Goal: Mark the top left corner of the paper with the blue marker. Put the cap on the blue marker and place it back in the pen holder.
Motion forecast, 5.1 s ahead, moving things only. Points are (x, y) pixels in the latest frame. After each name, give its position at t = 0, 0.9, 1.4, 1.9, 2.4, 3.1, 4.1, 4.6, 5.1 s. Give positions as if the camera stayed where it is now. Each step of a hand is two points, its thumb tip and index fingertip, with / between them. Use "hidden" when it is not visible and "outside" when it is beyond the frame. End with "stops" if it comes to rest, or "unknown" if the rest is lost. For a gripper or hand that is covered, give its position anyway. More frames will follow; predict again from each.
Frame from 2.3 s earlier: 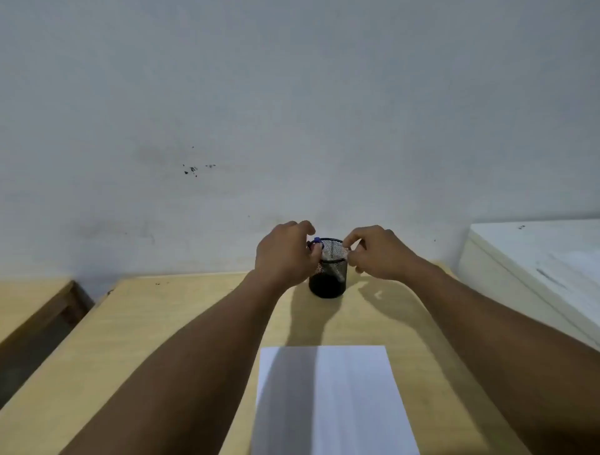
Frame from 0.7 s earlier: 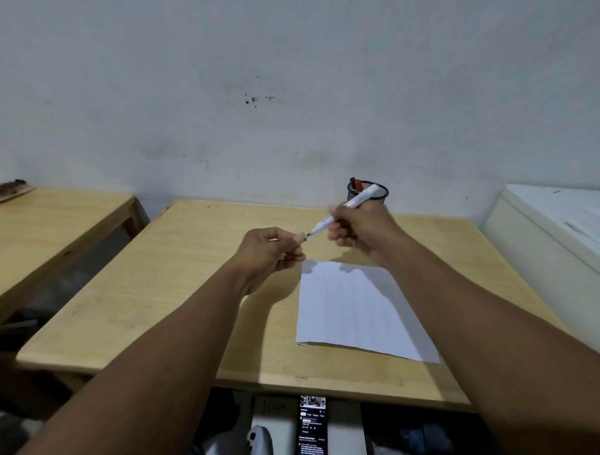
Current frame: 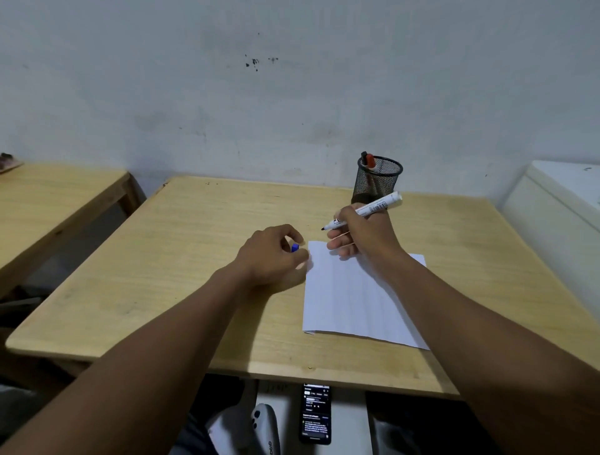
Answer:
blue marker: (363, 211) (343, 229) (364, 215) (376, 182) (382, 173) (385, 150) (385, 178) stops
blue marker cap: (294, 248) (295, 252) (295, 250) (312, 198) (339, 184) (365, 134) (379, 161) (374, 159) (374, 159)
red marker: (374, 178) (374, 178) (374, 178) (374, 178) (374, 178) (374, 178) hidden hidden (380, 166)
left hand: (309, 253)/(302, 244) (321, 268)/(302, 237) (312, 259)/(301, 248) (314, 198)/(311, 199) (339, 182)/(336, 188) (378, 135)/(370, 135) (370, 153)/(376, 154) (371, 155)/(373, 152) (369, 139)/(369, 138)
right hand: (341, 219)/(335, 222) (314, 238)/(321, 239) (334, 220)/(334, 222) (357, 181)/(350, 189) (356, 170)/(355, 178) (406, 161)/(412, 170) (412, 170)/(410, 177) stops

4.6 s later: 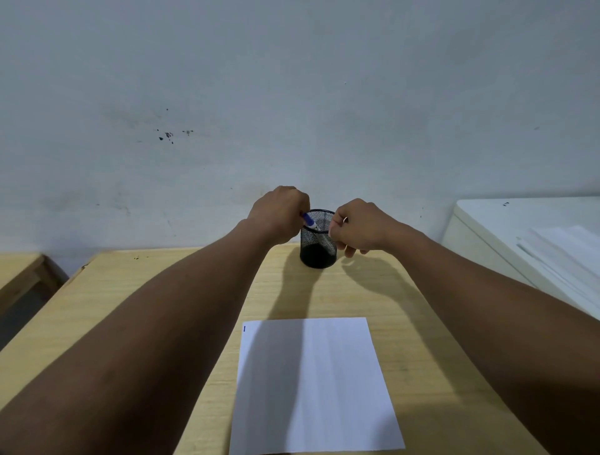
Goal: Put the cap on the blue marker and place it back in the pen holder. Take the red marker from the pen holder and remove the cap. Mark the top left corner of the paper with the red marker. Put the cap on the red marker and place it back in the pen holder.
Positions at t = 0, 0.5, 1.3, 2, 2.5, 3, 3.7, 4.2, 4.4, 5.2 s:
red marker: hidden (310, 230) (247, 244) (283, 279) (283, 296) (280, 298) (300, 223) (304, 215) (307, 211) (309, 234)
red marker cap: hidden hidden (211, 270) (217, 326) (230, 328) (232, 327) (238, 242) (263, 232) (268, 224) (303, 215)
left hand: (302, 218)/(305, 213) (296, 203)/(298, 200) (203, 276)/(211, 274) (222, 341)/(230, 338) (249, 350)/(239, 320) (252, 350)/(240, 318) (233, 249)/(236, 246) (258, 237)/(260, 237) (265, 227)/(264, 232) (290, 198)/(296, 188)
right hand: (338, 230)/(338, 236) (341, 228)/(339, 234) (224, 240)/(229, 259) (262, 301)/(262, 309) (259, 312)/(262, 315) (252, 318)/(258, 319) (282, 226)/(273, 237) (278, 219)/(273, 231) (281, 208)/(282, 225) (328, 202)/(335, 209)

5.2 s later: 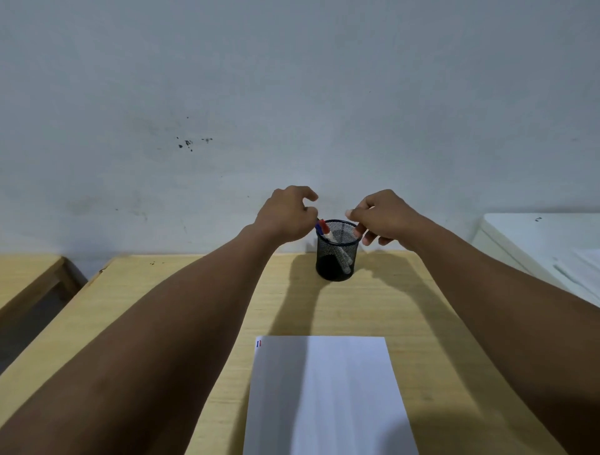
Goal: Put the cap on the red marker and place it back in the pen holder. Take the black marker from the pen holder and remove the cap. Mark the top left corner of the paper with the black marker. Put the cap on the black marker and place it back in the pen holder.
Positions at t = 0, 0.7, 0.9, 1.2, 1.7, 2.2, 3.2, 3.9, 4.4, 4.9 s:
black marker: hidden (299, 212) (265, 225) (252, 290) (267, 286) (295, 294) (299, 314) (324, 247) (327, 235) (322, 219)
black marker cap: hidden (279, 194) (234, 216) (210, 309) (222, 318) (222, 339) (236, 346) (249, 271) (277, 254) (293, 216)
left hand: (309, 208)/(315, 198) (275, 190)/(279, 195) (227, 211)/(236, 217) (208, 310)/(212, 312) (221, 318)/(222, 327) (231, 347)/(237, 347) (264, 366)/(245, 338) (248, 267)/(252, 272) (281, 246)/(278, 260) (296, 208)/(289, 219)
right hand: (349, 213)/(355, 221) (322, 220)/(327, 231) (277, 217)/(290, 243) (242, 281)/(247, 301) (258, 286)/(254, 299) (272, 309)/(275, 316) (271, 333)/(277, 333) (305, 245)/(300, 251) (305, 236)/(300, 244) (338, 207)/(346, 227)

